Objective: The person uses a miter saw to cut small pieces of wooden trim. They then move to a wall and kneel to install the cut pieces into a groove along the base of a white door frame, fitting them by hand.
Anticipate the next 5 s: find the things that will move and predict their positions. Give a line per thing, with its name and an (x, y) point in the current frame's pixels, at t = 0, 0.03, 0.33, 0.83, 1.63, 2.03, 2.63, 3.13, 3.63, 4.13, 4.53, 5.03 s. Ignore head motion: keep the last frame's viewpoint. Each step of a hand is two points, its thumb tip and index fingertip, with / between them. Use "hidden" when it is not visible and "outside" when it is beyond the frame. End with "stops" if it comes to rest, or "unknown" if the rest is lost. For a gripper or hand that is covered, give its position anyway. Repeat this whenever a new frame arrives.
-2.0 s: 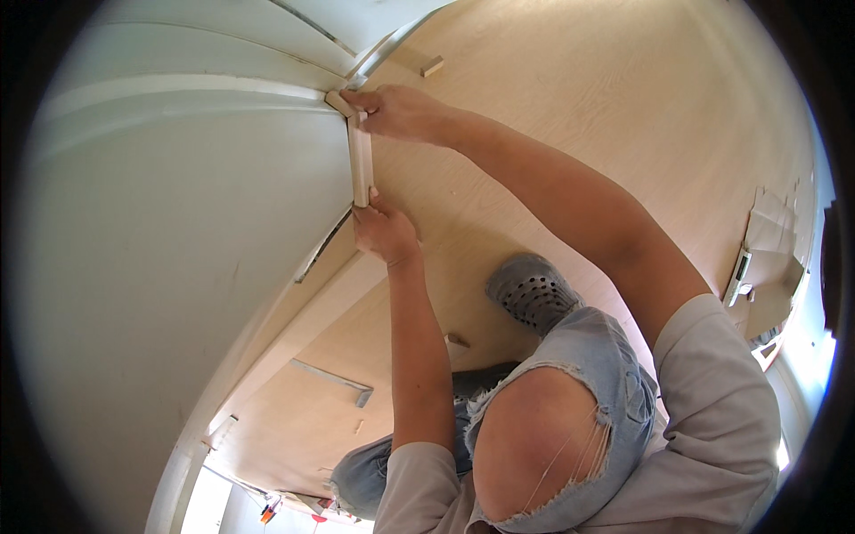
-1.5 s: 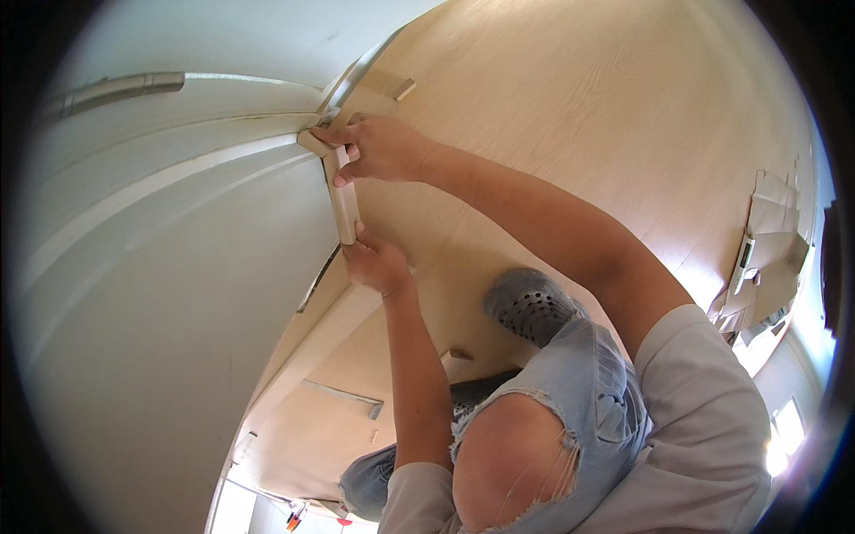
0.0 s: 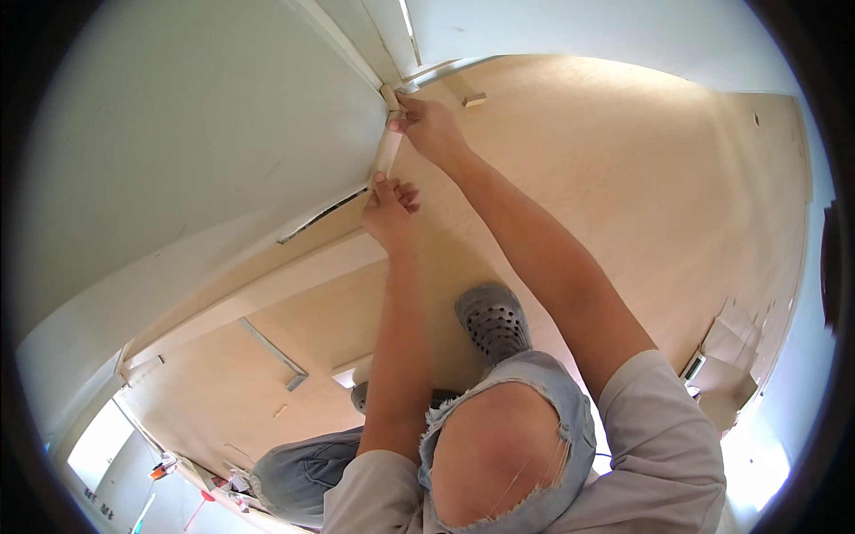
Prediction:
short wooden baseboard piece: (387, 150) (385, 151) (381, 152) (380, 154) (386, 150) (382, 155) (374, 153) (369, 157) (368, 162) (365, 162) (366, 165) (370, 182)
pencil: hidden hidden hidden hidden hidden (498, 213) (403, 173) (399, 170) (399, 172) (400, 171) (392, 172) hidden
left hand: (382, 174)/(397, 181) (380, 172)/(396, 176) (381, 145)/(388, 136) (390, 130)/(388, 125) (393, 127)/(393, 127) (394, 129)/(397, 130) (396, 130)/(402, 131) (396, 135)/(402, 135) (396, 140)/(400, 137) (395, 142)/(398, 137) (393, 136)/(396, 129) (443, 182)/(434, 193)
right hand: (398, 123)/(400, 96) (397, 123)/(400, 96) (399, 124)/(403, 94) (397, 105)/(401, 96) (433, 111)/(426, 110) (502, 190)/(487, 191) (390, 181)/(388, 174) (386, 178)/(387, 173) (387, 178)/(388, 173) (385, 178)/(388, 173) (398, 157)/(390, 164) (415, 141)/(395, 139)

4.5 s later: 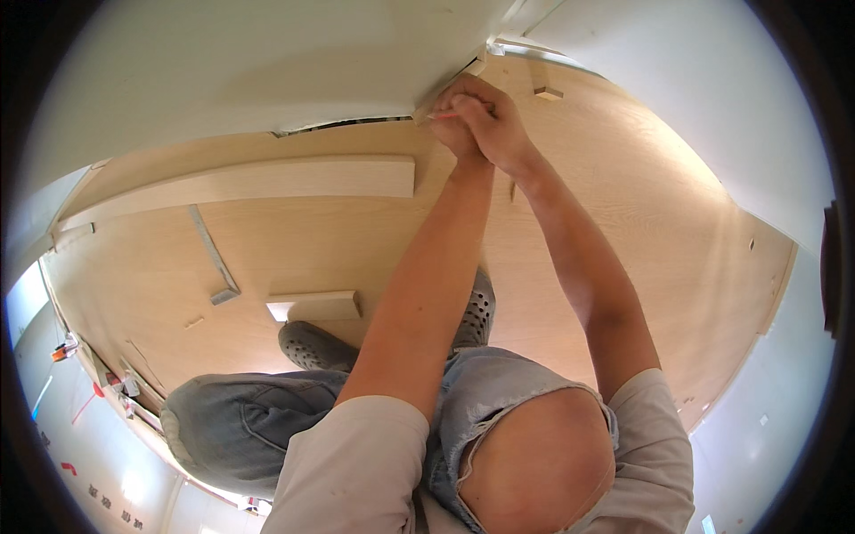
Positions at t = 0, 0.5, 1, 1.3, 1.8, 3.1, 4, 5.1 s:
short wooden baseboard piece: (440, 91) (445, 103) (502, 188) (518, 197) stops
long wooden baseboard: (198, 188) (198, 188) (184, 195) (182, 202) (184, 171) (186, 164) (179, 169) (178, 168)
pencil: (445, 113) hidden hidden hidden hidden hidden hidden (289, 152)
left hand: (455, 82)/(461, 78) (478, 150)/(461, 156) (244, 188)/(243, 156) (239, 182)/(235, 161) (238, 149)/(234, 136) (242, 148)/(240, 138) (262, 142)/(251, 131) (272, 137)/(257, 132)
right hand: (460, 103)/(448, 106) (478, 98)/(461, 85) (511, 178)/(517, 169) (414, 178)/(427, 168) (411, 128)/(427, 126) (406, 120)/(426, 125) (419, 119)/(441, 118) (276, 145)/(280, 144)

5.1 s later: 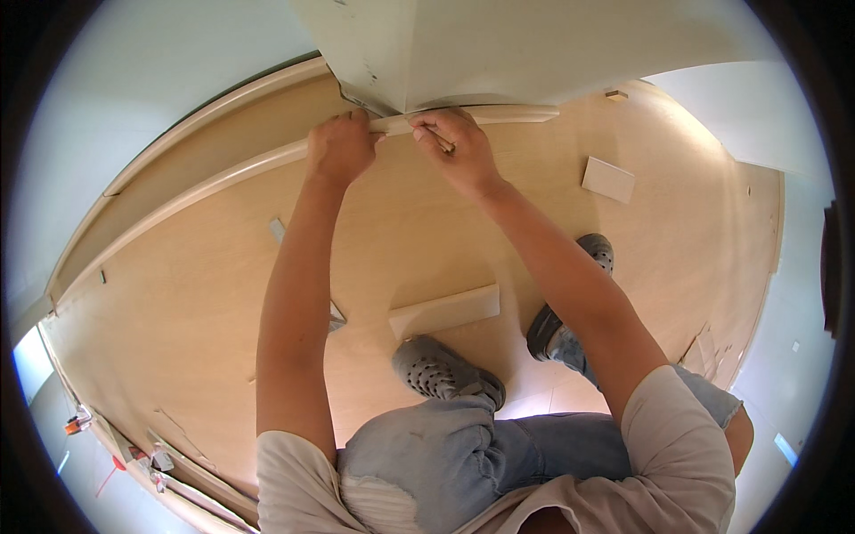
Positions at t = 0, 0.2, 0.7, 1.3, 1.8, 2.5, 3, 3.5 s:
long wooden baseboard: (267, 160) (268, 160) (272, 159) (270, 160) (254, 156) (269, 195) (249, 251) (249, 251)
medium wooden baseboard piece: (445, 311) (445, 311) (445, 311) (445, 311) (445, 311) (463, 274) (449, 145) (390, 109)
pencil: (438, 138) (435, 135) (434, 136) (430, 139) (475, 181) (533, 243) (542, 178) (468, 152)
left hand: (379, 134)/(358, 129) (381, 134)/(358, 130) (380, 135)/(359, 130) (380, 134)/(358, 129) (382, 123)/(365, 115) (383, 163)/(365, 156) (372, 178)/(363, 176) (376, 104)/(336, 89)
right hand: (423, 129)/(423, 129) (418, 128)/(422, 121) (419, 129)/(424, 124) (420, 131)/(422, 127) (486, 266)/(479, 250) (514, 270)/(517, 248) (506, 180)/(511, 165) (443, 146)/(458, 146)

